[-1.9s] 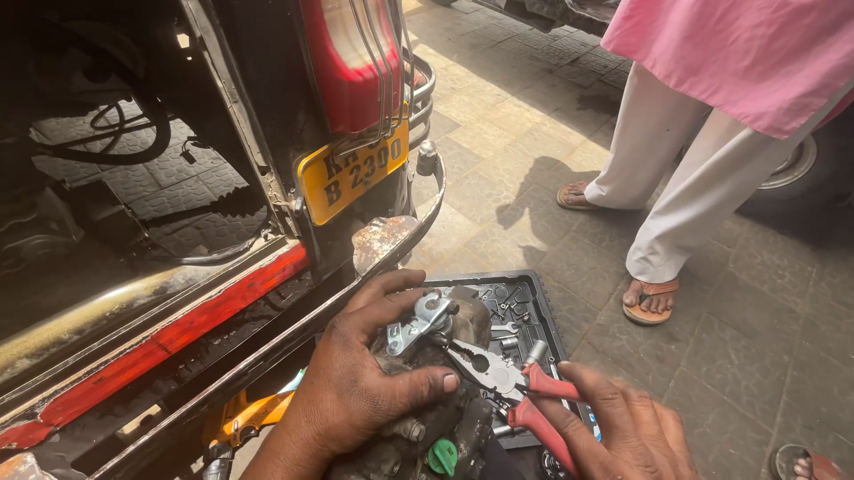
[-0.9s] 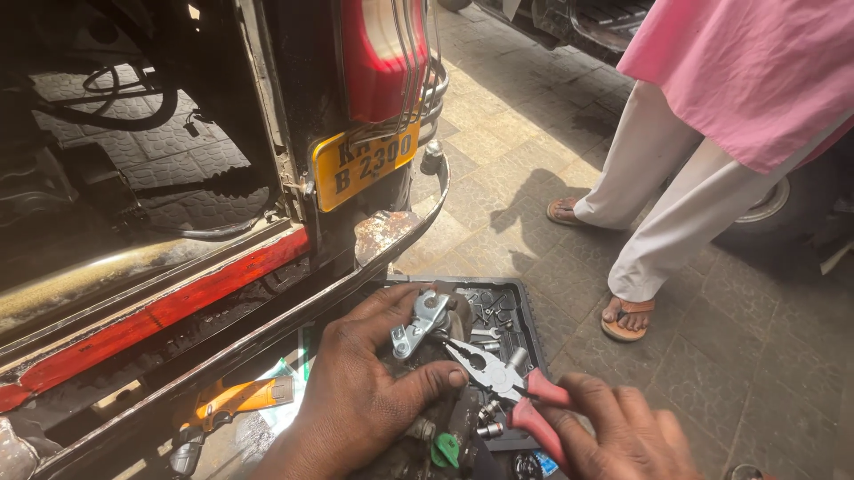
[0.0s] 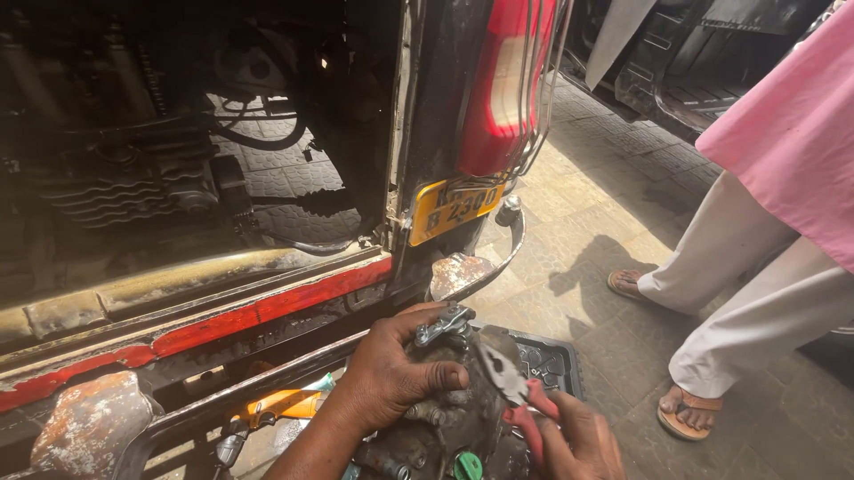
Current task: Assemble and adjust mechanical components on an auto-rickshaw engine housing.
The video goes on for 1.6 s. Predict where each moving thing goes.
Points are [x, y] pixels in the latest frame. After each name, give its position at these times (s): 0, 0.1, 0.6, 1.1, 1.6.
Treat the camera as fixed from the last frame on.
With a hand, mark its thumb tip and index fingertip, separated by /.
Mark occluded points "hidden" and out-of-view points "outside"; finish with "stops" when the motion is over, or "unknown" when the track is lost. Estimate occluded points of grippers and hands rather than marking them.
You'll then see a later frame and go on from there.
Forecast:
grey metal engine housing: [440, 416] [442, 416] [453, 410] [515, 453] [517, 460]
red-handled pliers: [518, 395] [538, 404] [537, 401] [599, 408] [603, 426]
left hand: [467, 380]/[454, 318] [466, 380]/[454, 318] [467, 383]/[457, 319] [531, 438]/[506, 369] outside/[537, 409]
right hand: [532, 417]/[540, 402] [536, 419]/[542, 414] [540, 412]/[535, 403] [570, 452]/[576, 404] [563, 466]/[557, 431]

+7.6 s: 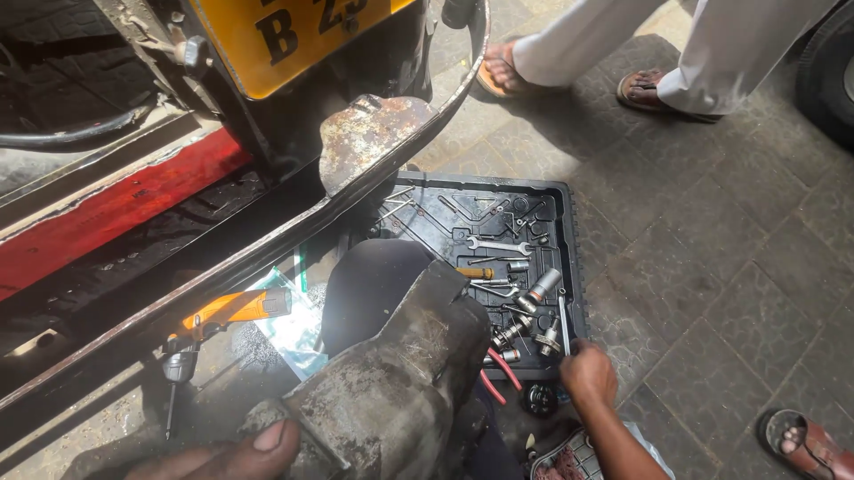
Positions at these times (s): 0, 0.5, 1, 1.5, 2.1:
grey metal engine housing: hidden [344, 467] outside outside outside
long steel ring spanner: [564, 328] [586, 315] outside outside outside
right hand: [568, 359]/[571, 348] [589, 348]/[587, 336] outside unknown

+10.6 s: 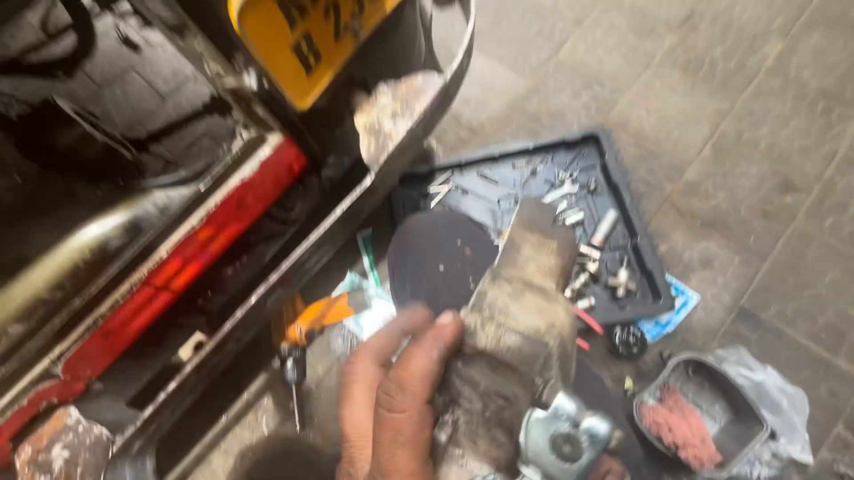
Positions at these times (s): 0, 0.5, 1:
grey metal engine housing: [510, 360] [464, 387] [368, 447]
left hand: [489, 398]/[443, 322] outside/[391, 325] [406, 426]/[271, 287]

